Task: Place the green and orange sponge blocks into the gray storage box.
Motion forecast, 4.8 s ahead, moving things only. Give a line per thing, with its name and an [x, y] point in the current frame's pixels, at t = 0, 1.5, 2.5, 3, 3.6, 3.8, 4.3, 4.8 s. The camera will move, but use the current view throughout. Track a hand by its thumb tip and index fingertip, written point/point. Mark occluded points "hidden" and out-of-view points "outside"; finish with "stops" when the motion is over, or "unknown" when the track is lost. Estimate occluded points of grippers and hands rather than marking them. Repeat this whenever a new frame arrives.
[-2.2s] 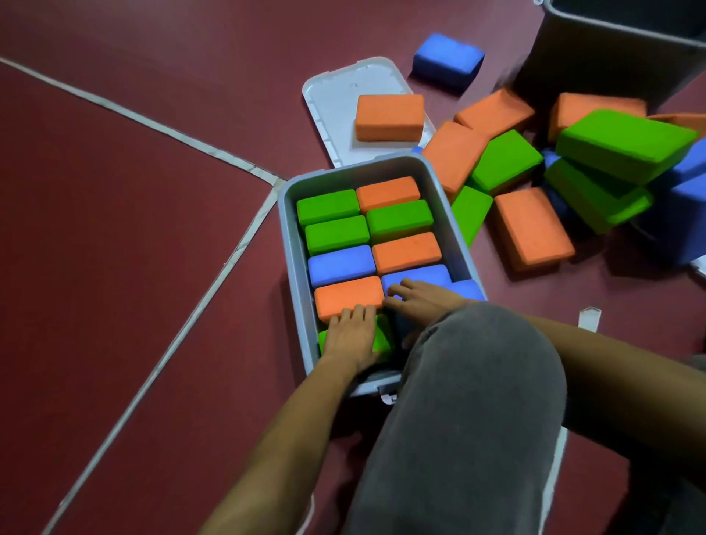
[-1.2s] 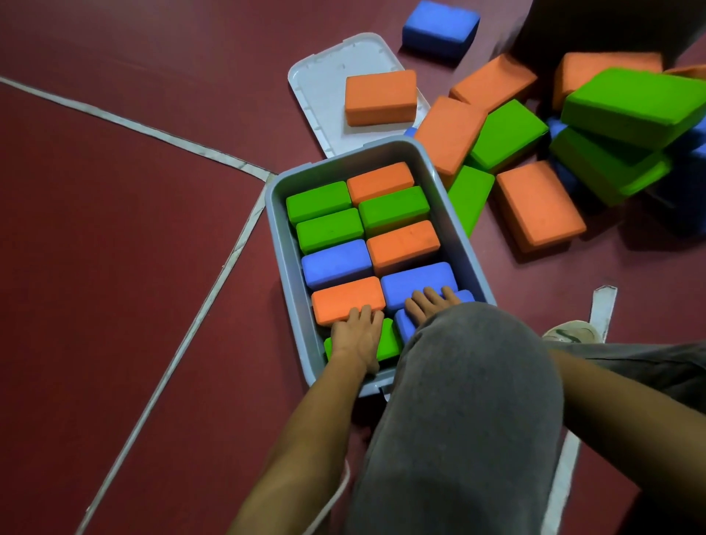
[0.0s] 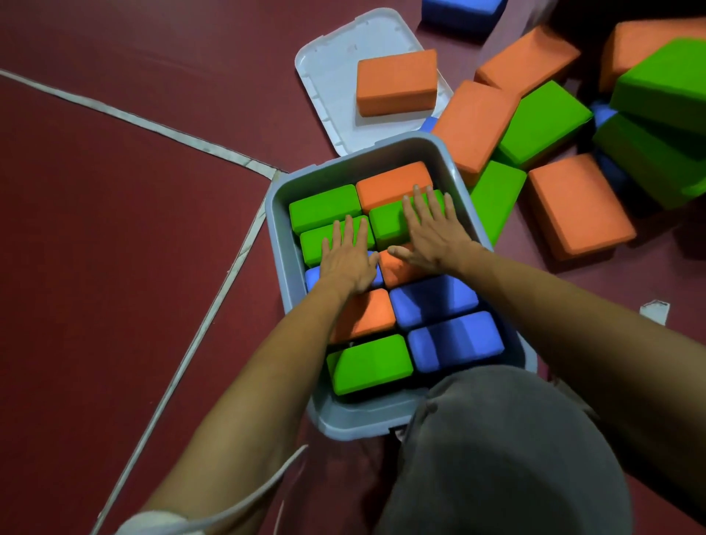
left hand: [377, 250]/[361, 217] [358, 236]/[338, 209] [381, 293]/[354, 263] [389, 333]/[358, 301] [402, 337]/[366, 296] [383, 293]/[366, 280] [378, 238]/[359, 235] [388, 238]/[353, 183]
right hand: [388, 246]/[410, 197] [382, 236]/[388, 199] [395, 296]/[408, 247] [417, 354]/[413, 296] [416, 358]/[415, 293] stops

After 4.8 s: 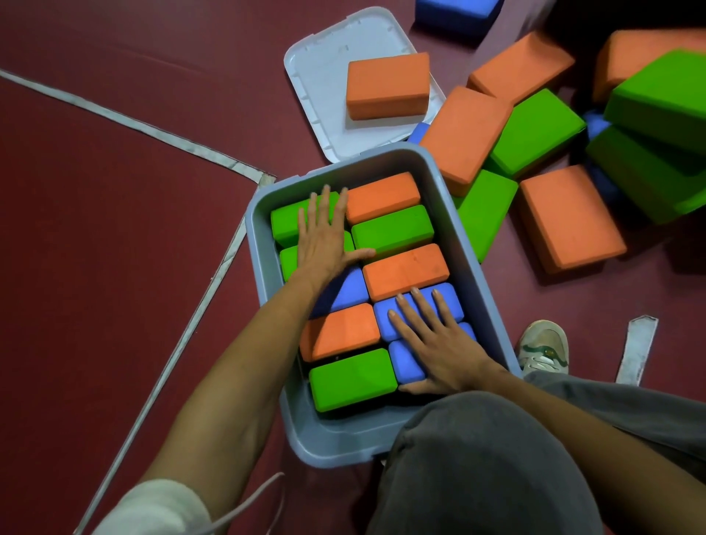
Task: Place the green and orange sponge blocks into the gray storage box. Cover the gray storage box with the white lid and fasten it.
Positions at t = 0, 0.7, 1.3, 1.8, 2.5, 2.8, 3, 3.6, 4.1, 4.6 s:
left hand: [374, 252]/[339, 194] [366, 245]/[333, 208] [382, 258]/[360, 224] [387, 257]/[365, 222] [674, 283]/[612, 195] outside outside outside outside outside
right hand: [398, 384]/[397, 313] [399, 379]/[398, 312] [398, 382]/[398, 310] [402, 362]/[400, 311] [578, 317]/[600, 242] outside outside outside outside outside

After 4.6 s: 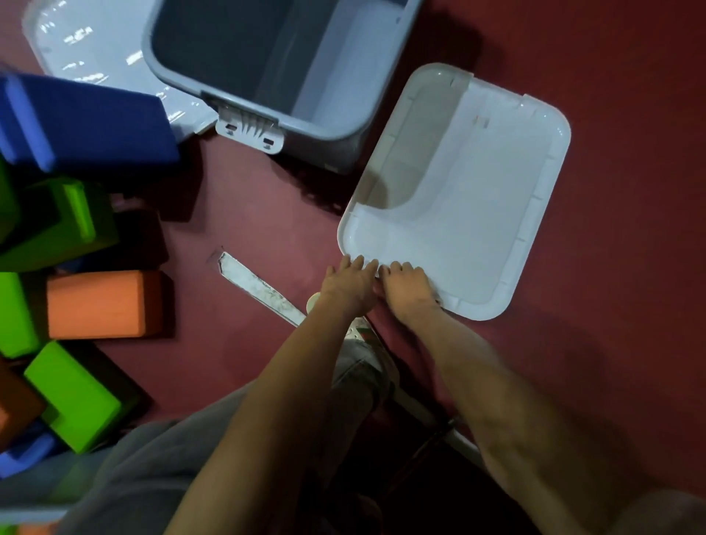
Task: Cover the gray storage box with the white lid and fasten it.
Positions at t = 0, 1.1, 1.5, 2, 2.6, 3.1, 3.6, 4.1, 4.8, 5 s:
large white lid: [458, 193] outside hidden hidden outside outside outside outside outside outside

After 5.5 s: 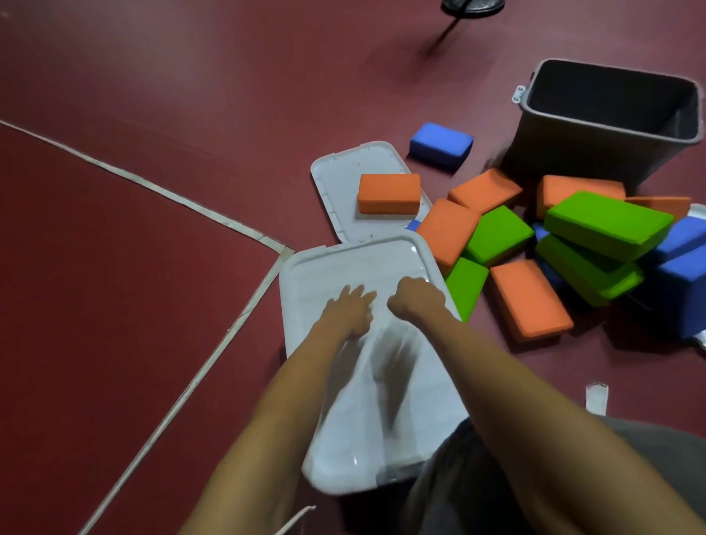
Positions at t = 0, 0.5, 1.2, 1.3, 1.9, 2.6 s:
large white lid: [375, 359] [382, 346] [378, 340] [379, 341] [376, 338] [376, 354]
left hand: [368, 313]/[371, 289] [368, 277]/[359, 258] [367, 273]/[355, 258] [368, 277]/[358, 263] [367, 287]/[353, 261] [394, 296]/[380, 271]
right hand: [398, 298]/[403, 298] [344, 244]/[352, 239] [323, 256]/[342, 236] [323, 255]/[340, 237] [330, 255]/[335, 247] [413, 297]/[437, 290]

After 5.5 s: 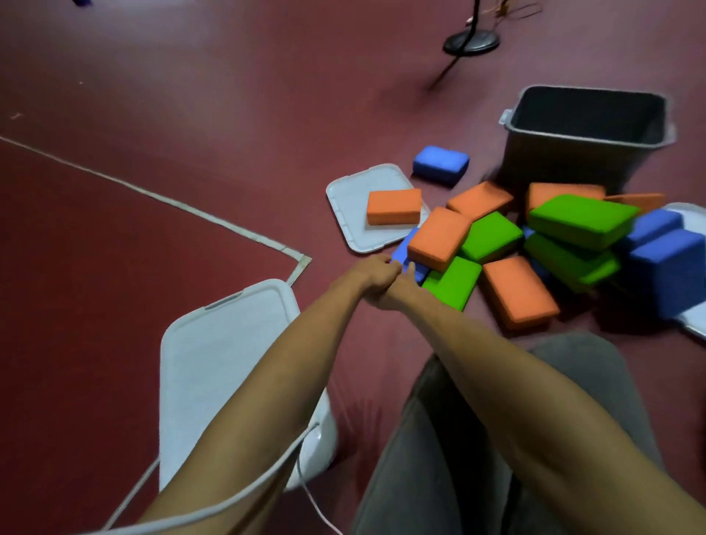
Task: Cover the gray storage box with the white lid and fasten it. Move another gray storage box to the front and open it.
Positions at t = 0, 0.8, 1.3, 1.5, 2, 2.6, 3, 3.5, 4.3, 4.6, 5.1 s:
empty gray storage box: hidden outside outside outside outside outside outside outside [384, 246] [339, 269] [332, 315]
left hand: [396, 264]/[395, 269] outside outside outside outside outside outside outside [410, 299]/[408, 290] [407, 324]/[391, 323] [398, 348]/[379, 344]

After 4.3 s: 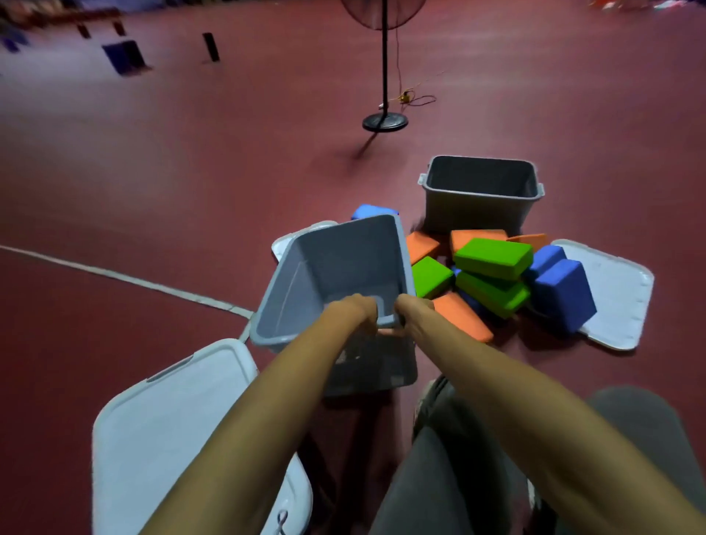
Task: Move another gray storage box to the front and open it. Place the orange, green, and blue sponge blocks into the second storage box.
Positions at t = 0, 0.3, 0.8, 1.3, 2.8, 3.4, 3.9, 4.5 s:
empty gray storage box: [340, 292] [298, 318] [295, 365] [303, 355] [317, 348] stops
left hand: [369, 337]/[366, 329] [369, 362]/[354, 363] [364, 386]/[344, 386] [368, 400]/[355, 387] [417, 301]/[408, 303] [392, 293]/[381, 311] [394, 295]/[383, 306] [412, 287]/[401, 301]
right hand: [394, 316]/[395, 305] [387, 328]/[380, 323] [383, 374]/[378, 372] [388, 375]/[384, 374] [412, 306]/[422, 308] [448, 331]/[476, 334] [464, 327]/[491, 350] [462, 302]/[479, 331]

